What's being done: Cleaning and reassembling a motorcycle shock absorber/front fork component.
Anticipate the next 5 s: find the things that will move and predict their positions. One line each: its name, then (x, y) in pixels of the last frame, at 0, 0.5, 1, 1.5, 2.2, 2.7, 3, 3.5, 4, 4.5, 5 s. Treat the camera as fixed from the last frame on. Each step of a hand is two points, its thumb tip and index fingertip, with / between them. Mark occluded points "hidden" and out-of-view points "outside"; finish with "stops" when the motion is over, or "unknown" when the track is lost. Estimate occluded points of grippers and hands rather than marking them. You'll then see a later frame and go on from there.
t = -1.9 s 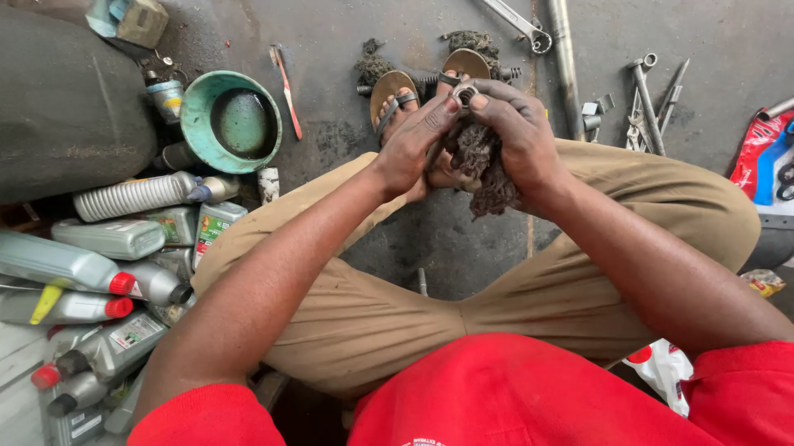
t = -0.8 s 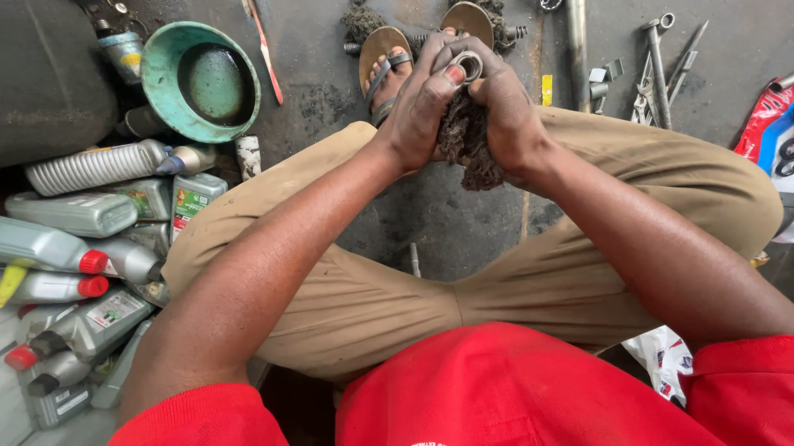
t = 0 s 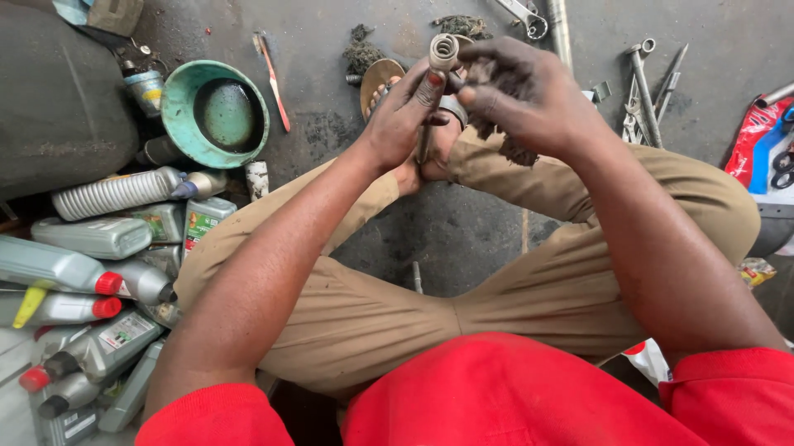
long coil spring with pale collar: (432, 102) (463, 101) (462, 87) (434, 99) (428, 96) (454, 90) (426, 63) (315, 100) (322, 116) (338, 105) (423, 63)
dark greasy rag wad: (502, 105) (508, 123) (482, 129) (499, 113) (497, 121) (481, 99) (431, 119) (361, 143) (318, 157) (420, 111) (537, 46)
left hand: (434, 78)/(456, 60) (470, 116)/(473, 93) (448, 107)/(462, 56) (446, 81)/(453, 62) (434, 73)/(439, 59) (459, 92)/(461, 65) (438, 53)/(445, 32) (407, 98)/(413, 89) (406, 123)/(409, 123) (411, 72)/(395, 46) (394, 74)/outside
right hand: (467, 95)/(464, 57) (463, 120)/(446, 45) (462, 89)/(451, 72) (513, 28)/(481, 20) (495, 56)/(482, 49) (502, 55)/(469, 40) (506, 49)/outside (450, 97)/(467, 96) (423, 155)/(444, 149) (426, 154)/(419, 76) (535, 28)/(511, 16)

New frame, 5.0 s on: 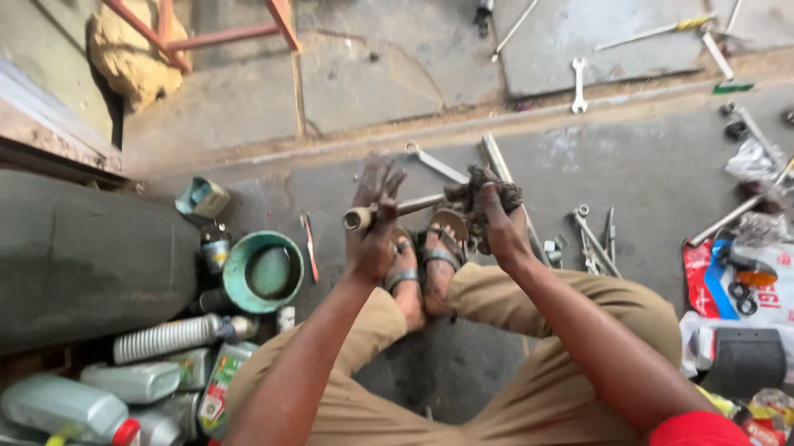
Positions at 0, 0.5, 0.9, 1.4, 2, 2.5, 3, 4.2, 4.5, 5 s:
long coil spring with pale collar: (416, 204) (344, 240) (361, 230) (361, 217) (349, 212) (352, 181) (275, 185) (351, 187) (345, 175) (279, 181)
dark greasy rag wad: (486, 198) (526, 199) (528, 191) (485, 156) (445, 200) (441, 218) (468, 170) (434, 247) (430, 253) (471, 187)
left hand: (398, 202)/(392, 160) (414, 200)/(404, 183) (420, 208)/(428, 197) (418, 200)/(422, 200) (419, 210)/(419, 212) (337, 152)/(356, 165) (231, 160)/(250, 176) (328, 147)/(337, 173) (327, 132)/(335, 166) (229, 151)/(254, 170)
right hand: (482, 188)/(468, 184) (534, 173)/(520, 182) (518, 181)/(520, 155) (483, 172)/(492, 135) (449, 203)/(461, 202) (421, 226)/(425, 210) (455, 183)/(468, 152) (396, 261)/(406, 241) (401, 250)/(405, 258) (459, 150)/(459, 152)

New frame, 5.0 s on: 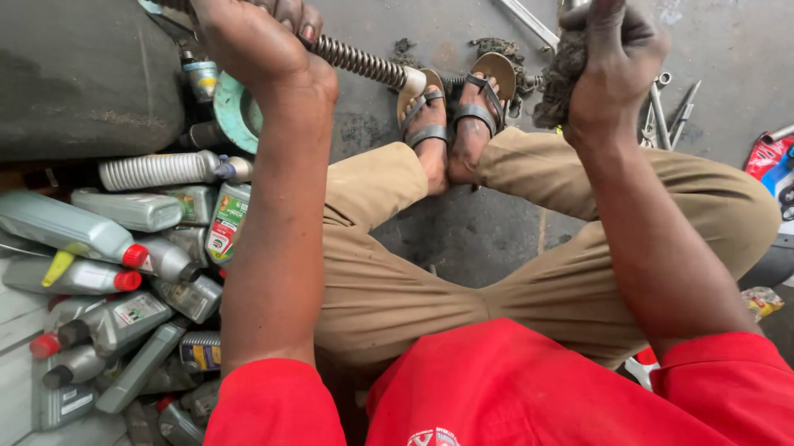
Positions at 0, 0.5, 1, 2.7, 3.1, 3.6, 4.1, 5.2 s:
long coil spring with pale collar: (292, 35) (349, 50) (396, 72) (316, 34) (341, 50) (421, 87) (430, 71) (411, 84)
dark greasy rag wad: (562, 77) hidden hidden (475, 93) stops
left hand: outside/(252, 10) outside/(322, 21) (372, 3)/(386, 42) outside/(295, 8) outside/(341, 29) (417, 30)/(422, 69) outside/(443, 57) (408, 30)/(415, 60)
right hand: (578, 15)/(570, 17) (426, 101)/(450, 62) (423, 130)/(433, 109) (457, 114)/(481, 74) (400, 106)/(436, 42) (420, 130)/(427, 132) (430, 164)/(427, 174) (429, 142)/(442, 137)

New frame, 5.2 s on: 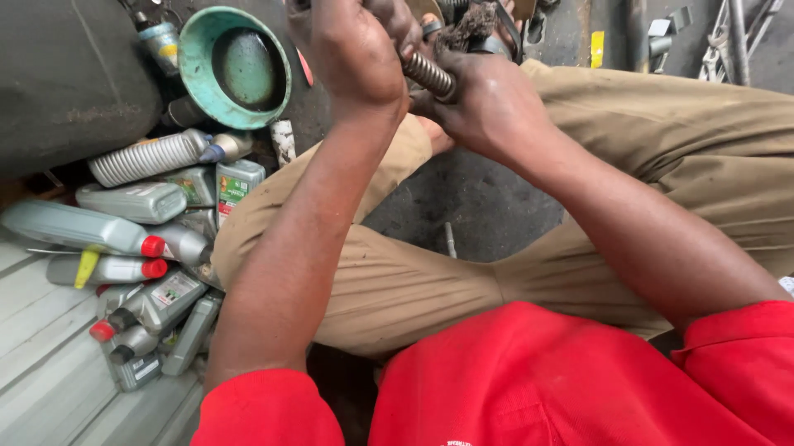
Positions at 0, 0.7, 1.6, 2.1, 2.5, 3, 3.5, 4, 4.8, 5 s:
long coil spring with pale collar: (372, 43) (390, 54) (323, 37) (370, 24) (537, 27) (526, 49) (528, 80) (558, 169) (517, 145) (474, 122)
left hand: outside/(367, 14) (374, 2)/(388, 36) outside outside (550, 56)/(499, 3) (525, 64)/(540, 8) (534, 95)/(557, 40) (586, 207)/(599, 160) (556, 132)/(558, 80) (540, 101)/(512, 96)
right hand: (412, 117)/(432, 100) (399, 95)/(406, 63) outside (480, 103)/(515, 19) (561, 31)/outside (561, 41)/outside (635, 29)/outside (690, 308)/(527, 214) (501, 184)/(539, 154) (512, 111)/(539, 127)

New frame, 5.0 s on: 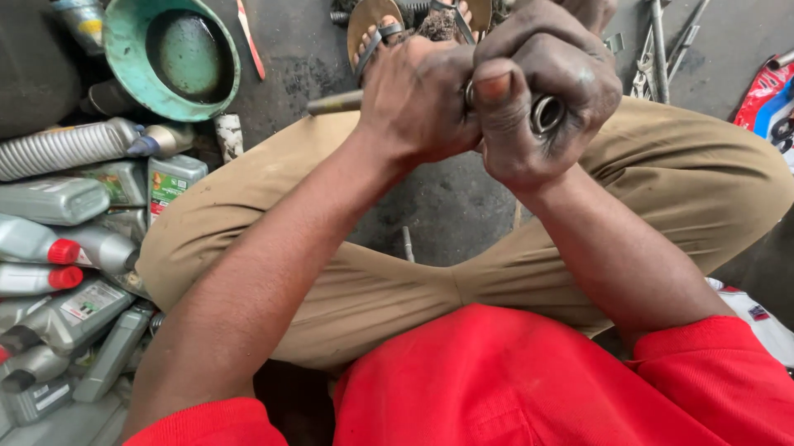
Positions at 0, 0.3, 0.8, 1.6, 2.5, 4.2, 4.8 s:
long coil spring with pale collar: (434, 102) (416, 36) outside outside outside hidden hidden
dark greasy rag wad: (439, 25) (439, 25) (439, 25) (439, 25) (416, 36) (415, 43) outside
left hand: (496, 87)/(469, 83) (448, 26)/(430, 29) outside (286, 67)/(288, 78) outside unknown
right hand: (478, 76)/(500, 102) outside (437, 94)/(420, 50) (537, 119)/(449, 49) (413, 68)/(406, 55) (439, 40)/(417, 21) (426, 39)/(425, 21)

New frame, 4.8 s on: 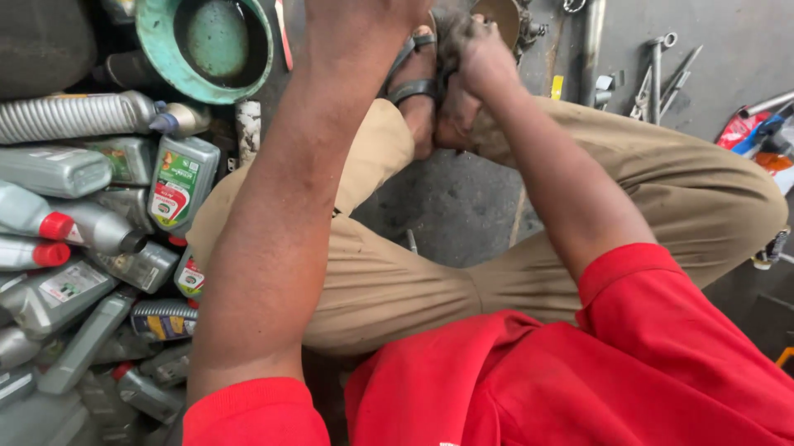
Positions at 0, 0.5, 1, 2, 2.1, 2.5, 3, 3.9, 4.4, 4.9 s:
long coil spring with pale collar: hidden outside outside outside (600, 29) outside (645, 46) outside (600, 24) (543, 10)
dark greasy rag wad: (454, 35) (537, 23) outside (667, 2) (601, 60) (568, 40) (577, 121) (546, 9) outside outside
right hand: (454, 75)/(454, 59) (532, 25)/(530, 8) outside outside outside outside outside outside outside outside

